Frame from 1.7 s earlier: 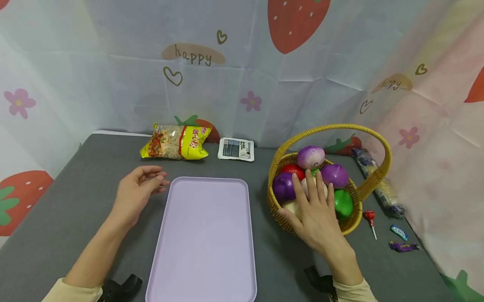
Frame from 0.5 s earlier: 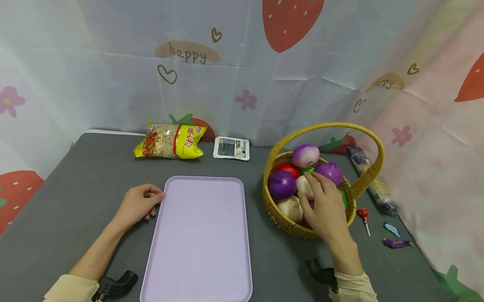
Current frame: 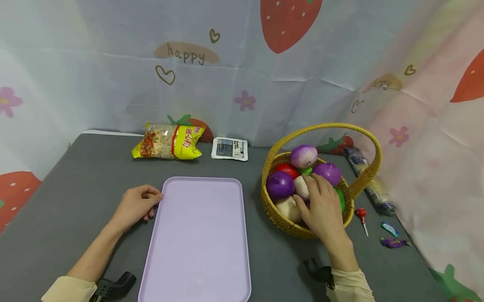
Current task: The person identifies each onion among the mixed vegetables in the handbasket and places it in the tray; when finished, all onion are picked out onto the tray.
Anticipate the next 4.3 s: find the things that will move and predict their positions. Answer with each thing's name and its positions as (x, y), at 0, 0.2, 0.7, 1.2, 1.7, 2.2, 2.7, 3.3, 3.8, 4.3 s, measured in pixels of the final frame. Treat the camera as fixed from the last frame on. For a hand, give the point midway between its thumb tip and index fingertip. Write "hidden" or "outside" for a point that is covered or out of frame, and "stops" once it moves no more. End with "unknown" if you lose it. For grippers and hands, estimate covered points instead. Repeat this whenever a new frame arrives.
dark purple onion: (280, 185) (280, 185) (280, 185) (278, 186) (279, 183) (279, 187) (241, 219) (199, 264) (176, 280) (163, 284)
right hand: (292, 184) (290, 184) (275, 183) (270, 185) (274, 181) (273, 187) (238, 218) (199, 260) (177, 276) (164, 285)

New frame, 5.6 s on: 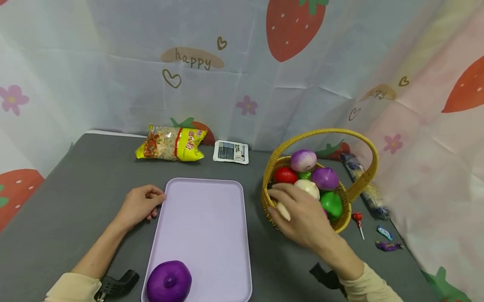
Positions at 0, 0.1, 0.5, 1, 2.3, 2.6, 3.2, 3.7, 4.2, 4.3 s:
purple onion with pale patch: (303, 161) (303, 161) (303, 161) (300, 161) (306, 178) (304, 191) (251, 244) (223, 268) (211, 279) (210, 279)
right hand: (263, 198) (280, 181) (295, 150) (290, 157) (295, 172) (296, 187) (247, 241) (223, 264) (214, 273) (213, 274)

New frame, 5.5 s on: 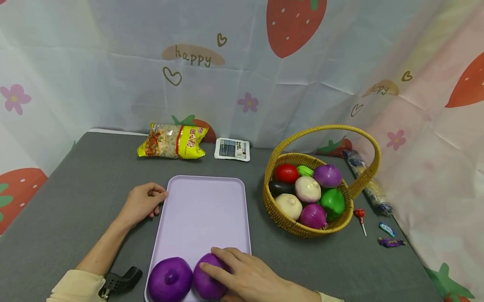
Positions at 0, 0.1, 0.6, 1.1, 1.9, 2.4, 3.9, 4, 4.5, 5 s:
glossy purple onion: (327, 176) (327, 176) (327, 176) (327, 176) (322, 174) (320, 173) (273, 231) (265, 242) (254, 269) (245, 273)
right hand: (208, 276) (208, 276) (211, 275) (240, 229) (305, 158) (309, 167) (263, 228) (258, 239) (243, 262) (235, 265)

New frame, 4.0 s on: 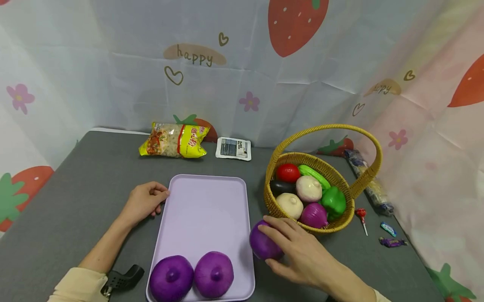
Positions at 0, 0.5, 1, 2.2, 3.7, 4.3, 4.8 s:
glossy purple onion: (266, 241) (255, 267) (246, 271) stops
white onion with purple tinge: (309, 189) (309, 189) (309, 189) (309, 189) (307, 188) (309, 185) (288, 186)
right hand: (259, 238) (244, 261) (235, 263) (237, 264) (298, 184) (299, 182) (278, 187)

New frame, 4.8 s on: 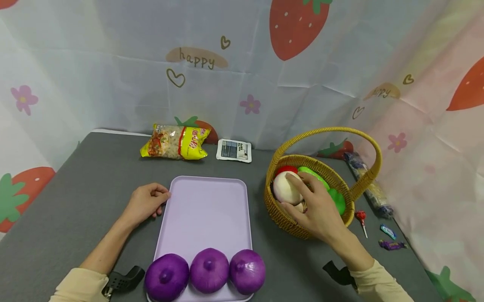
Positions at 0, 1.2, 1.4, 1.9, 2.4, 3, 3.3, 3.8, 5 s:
white onion with purple tinge: (288, 188) (238, 233) stops
right hand: (279, 189) (236, 228) (236, 228) (236, 230) (236, 230) (256, 209) (287, 194) (303, 206) (302, 208)

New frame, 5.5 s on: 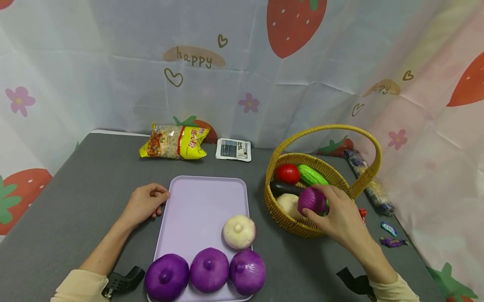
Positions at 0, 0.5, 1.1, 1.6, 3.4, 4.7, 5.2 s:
magenta striped onion: (312, 202) (281, 192) (220, 211) (205, 226) (206, 232) stops
right hand: (300, 196) (272, 191) (215, 207) (201, 225) (207, 226) (281, 189) (280, 197)

